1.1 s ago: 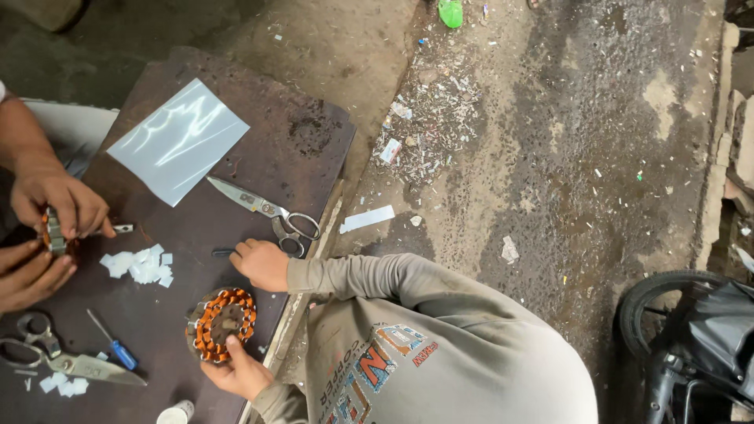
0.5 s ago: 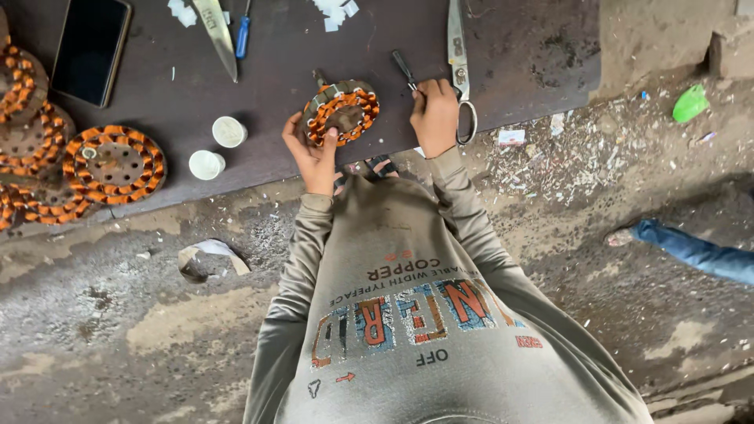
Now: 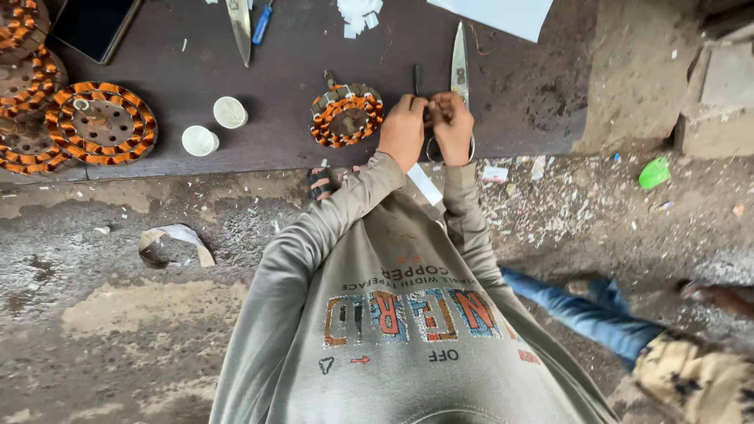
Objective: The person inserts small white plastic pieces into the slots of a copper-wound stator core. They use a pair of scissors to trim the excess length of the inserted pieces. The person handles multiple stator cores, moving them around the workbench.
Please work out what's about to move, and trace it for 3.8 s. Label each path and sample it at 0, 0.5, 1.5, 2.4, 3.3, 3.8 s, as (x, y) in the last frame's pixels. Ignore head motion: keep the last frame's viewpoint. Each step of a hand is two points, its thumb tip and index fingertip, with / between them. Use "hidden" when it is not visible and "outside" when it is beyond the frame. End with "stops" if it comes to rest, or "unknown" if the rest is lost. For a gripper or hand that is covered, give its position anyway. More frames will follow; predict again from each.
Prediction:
small copper-wound stator core with shaft: (346, 115) (346, 115) (346, 115) (342, 98) (373, 107) (373, 107)
thin white plastic strip: hidden hidden (306, 53) (268, 150) (337, 135) (368, 165)
left hand: (420, 117)/(422, 106) (415, 124)/(415, 112) (304, 68)/(299, 50) (274, 163)/(263, 143) (341, 143)/(342, 129) (368, 175)/(362, 164)
right hand: (429, 106)/(432, 101) (426, 117)/(415, 87) (402, 119)/(412, 86) (388, 132)/(399, 101) (399, 139)/(420, 95) (371, 169)/(369, 163)

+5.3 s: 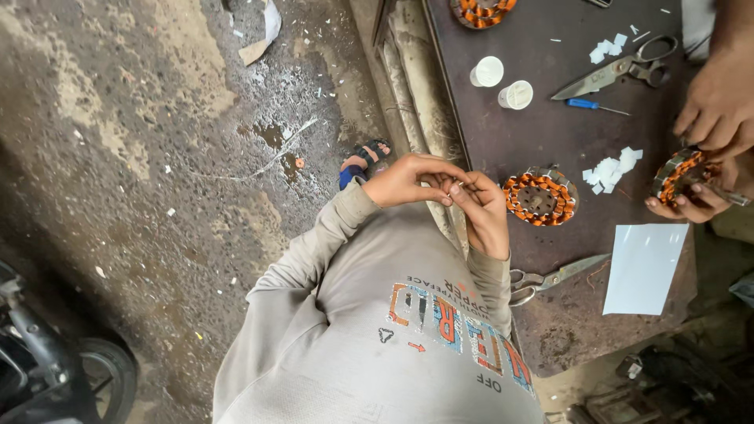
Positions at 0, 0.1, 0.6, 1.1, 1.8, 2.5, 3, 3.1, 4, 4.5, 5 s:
small copper-wound stator core with shaft: (540, 197) (540, 197) (540, 197) (540, 197) (566, 141) (574, 151) (572, 152) (571, 152) (567, 157) (561, 144) (541, 138)
thin white plastic strip: (456, 186) (454, 185) (446, 186) (457, 186) (535, 179) (539, 177) (541, 175) (541, 175) (541, 163) (538, 181) hidden
left hand: (448, 202)/(465, 179) (446, 200)/(464, 177) (442, 195)/(454, 176) (451, 195)/(464, 177) (530, 143)/(550, 128) (550, 157)/(572, 149) (550, 158)/(572, 147) (550, 157)/(573, 147) (549, 157)/(576, 149) (537, 178)/(553, 163) (486, 157)/(484, 156)
right hand: (453, 187)/(452, 184) (454, 185)/(450, 182) (454, 187)/(449, 188) (460, 185)/(456, 185) (532, 182)/(537, 178) (536, 180)/(543, 177) (538, 180)/(543, 176) (539, 180)/(543, 177) (540, 171)/(540, 169) (553, 186)/(534, 193) (509, 158)/(486, 171)

